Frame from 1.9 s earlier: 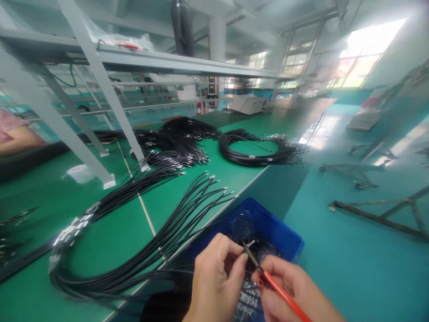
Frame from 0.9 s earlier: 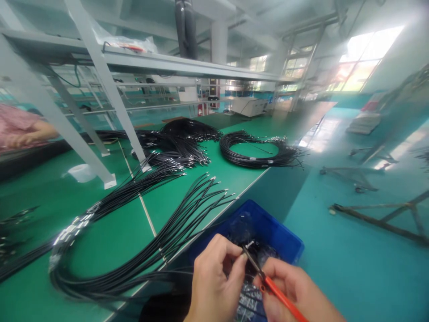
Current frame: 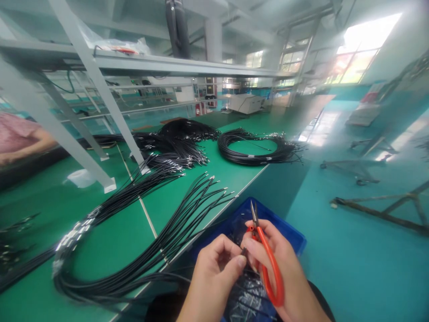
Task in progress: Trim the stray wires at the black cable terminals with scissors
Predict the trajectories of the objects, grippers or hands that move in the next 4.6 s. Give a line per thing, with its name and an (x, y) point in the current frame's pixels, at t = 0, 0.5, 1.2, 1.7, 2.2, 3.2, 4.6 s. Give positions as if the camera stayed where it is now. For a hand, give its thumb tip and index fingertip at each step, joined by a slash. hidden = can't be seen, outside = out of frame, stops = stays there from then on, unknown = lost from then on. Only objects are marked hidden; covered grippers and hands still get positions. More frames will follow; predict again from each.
red-handled scissors: (265, 255) (262, 259) (265, 269) (261, 273) (261, 283) (324, 246) (283, 267)
black cable with stripped end: (243, 253) (240, 249) (230, 245) (231, 248) (231, 245) hidden hidden
black cable with stripped end: hidden hidden hidden hidden hidden (232, 228) (257, 254)
left hand: (247, 257)/(241, 264) (245, 253)/(239, 263) (230, 246)/(230, 252) (232, 252)/(231, 258) (229, 247)/(228, 252) (229, 237)/(231, 223) (266, 258)/(259, 259)
right hand: (243, 237)/(248, 226) (241, 244)/(253, 228) (245, 274)/(246, 251) (260, 287)/(245, 274) (246, 305)/(249, 285) (299, 228)/(304, 217) (261, 247)/(266, 238)

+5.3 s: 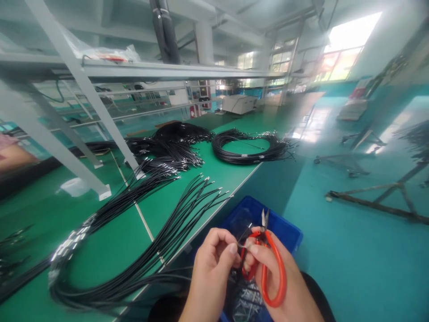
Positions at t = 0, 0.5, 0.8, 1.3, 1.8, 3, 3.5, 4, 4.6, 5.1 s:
red-handled scissors: (268, 257) (265, 253) (264, 246) (271, 257) (257, 256) hidden (251, 266) (254, 273) (252, 279) (277, 259)
black cable with stripped end: (239, 246) (241, 247) (240, 247) (237, 244) (241, 245) (225, 235) (233, 239) (231, 239) (234, 239) (247, 253)
left hand: (241, 244)/(240, 248) (242, 251)/(244, 256) (244, 251)/(241, 263) (240, 248)/(236, 260) (242, 249)/(239, 260) (227, 238)/(227, 242) (237, 243)/(235, 245) (233, 241)/(236, 244) (234, 243)/(239, 247) (245, 256)/(246, 266)
right hand: (250, 240)/(254, 232) (247, 237)/(250, 229) (246, 228)/(252, 220) (252, 237)/(262, 226) (250, 239)/(255, 227) unknown

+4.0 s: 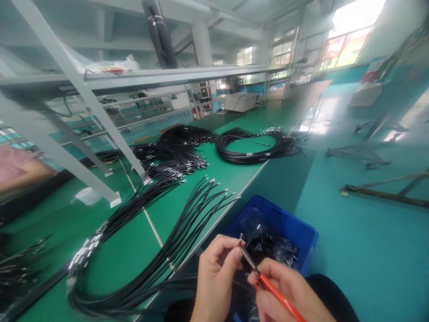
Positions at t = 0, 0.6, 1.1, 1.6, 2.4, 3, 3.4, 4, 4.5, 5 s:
red-handled scissors: (267, 284) (266, 288) (292, 267) (284, 270) (276, 281) (273, 277) (279, 290) (297, 262) (277, 246) (273, 248)
black cable with stripped end: (240, 245) (243, 245) (258, 260) (256, 257) (242, 252) (241, 253) (241, 252) (210, 275) hidden hidden
black cable with stripped end: hidden hidden hidden hidden hidden hidden hidden hidden (197, 239) (253, 228)
left hand: (243, 248)/(246, 250) (244, 250)/(249, 253) (256, 263)/(258, 275) (253, 261)/(257, 275) (245, 259)/(243, 262) (243, 259)/(241, 266) (242, 257)/(242, 264) (252, 266)/(257, 267) (197, 247)/(196, 247) (246, 237)/(251, 233)
right hand: (254, 287)/(252, 286) (250, 299)/(256, 288) (264, 248)/(269, 235) (260, 252)/(268, 238) (273, 293)/(258, 282) (274, 285)/(259, 279) (264, 307)/(267, 291) (279, 265)/(276, 253) (258, 231)/(260, 221) (261, 239)/(266, 231)

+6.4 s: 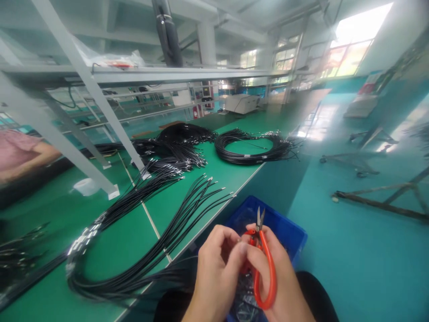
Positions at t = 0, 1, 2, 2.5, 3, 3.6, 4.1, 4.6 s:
red-handled scissors: (262, 257) (256, 248) (263, 248) (246, 255) (246, 270) (248, 265) (253, 267) (252, 275)
black cable with stripped end: (242, 241) (224, 235) (232, 238) (233, 239) (224, 234) (231, 235) (233, 236) (235, 233)
left hand: (246, 244)/(241, 248) (221, 241)/(229, 238) (234, 242)/(232, 247) (235, 244)/(231, 247) (226, 237)/(225, 237) (233, 239)/(231, 238) (234, 238)/(235, 238) (234, 235)/(237, 236)
right hand: (242, 239)/(251, 230) (243, 232)/(243, 224) (243, 235)/(252, 220) (242, 240)/(242, 228) (230, 285)/(231, 270) (231, 270)/(235, 262) (236, 278)/(238, 266) (243, 287)/(244, 273)

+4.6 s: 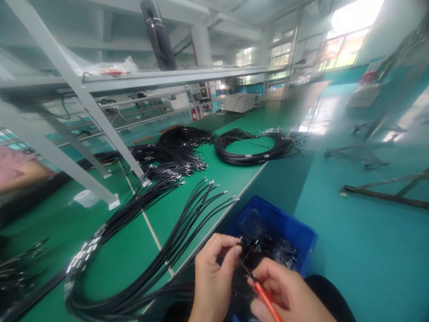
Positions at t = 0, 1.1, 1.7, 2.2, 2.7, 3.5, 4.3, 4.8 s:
red-handled scissors: (261, 292) (288, 279) (280, 264) (285, 267) (272, 286) (301, 270) (244, 257) (292, 251)
black cable with stripped end: (239, 243) (242, 250) (250, 265) (239, 257) (237, 258) (252, 254) hidden hidden
black cable with stripped end: hidden hidden hidden hidden hidden hidden (188, 229) (277, 247)
left hand: (239, 246)/(242, 248) (241, 255)/(240, 262) (254, 270)/(244, 277) (243, 264)/(236, 267) (241, 266)/(235, 267) (259, 271)/(259, 273) (188, 233)/(190, 234) (271, 248)/(281, 250)
right hand: (252, 305)/(252, 289) (270, 290)/(260, 268) (251, 249)/(259, 233) (264, 268)/(257, 248) (269, 302)/(251, 279) (275, 278)/(272, 263) (236, 250)/(239, 245) (274, 238)/(277, 227)

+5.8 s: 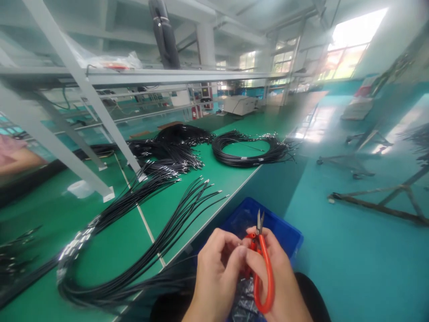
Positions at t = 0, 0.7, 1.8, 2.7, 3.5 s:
red-handled scissors: (261, 259) (261, 254) (253, 257) (245, 271) (251, 267)
black cable with stripped end: (244, 247) (231, 241) (236, 243) (222, 235) (231, 238)
left hand: (245, 248)/(243, 251) (228, 244)/(232, 241) (239, 247)/(235, 256) (226, 239)/(225, 241) (233, 241)/(233, 243)
right hand: (241, 243)/(251, 233) (246, 240)/(249, 231) (242, 242)/(248, 228) (226, 284)/(230, 271) (233, 268)/(237, 266)

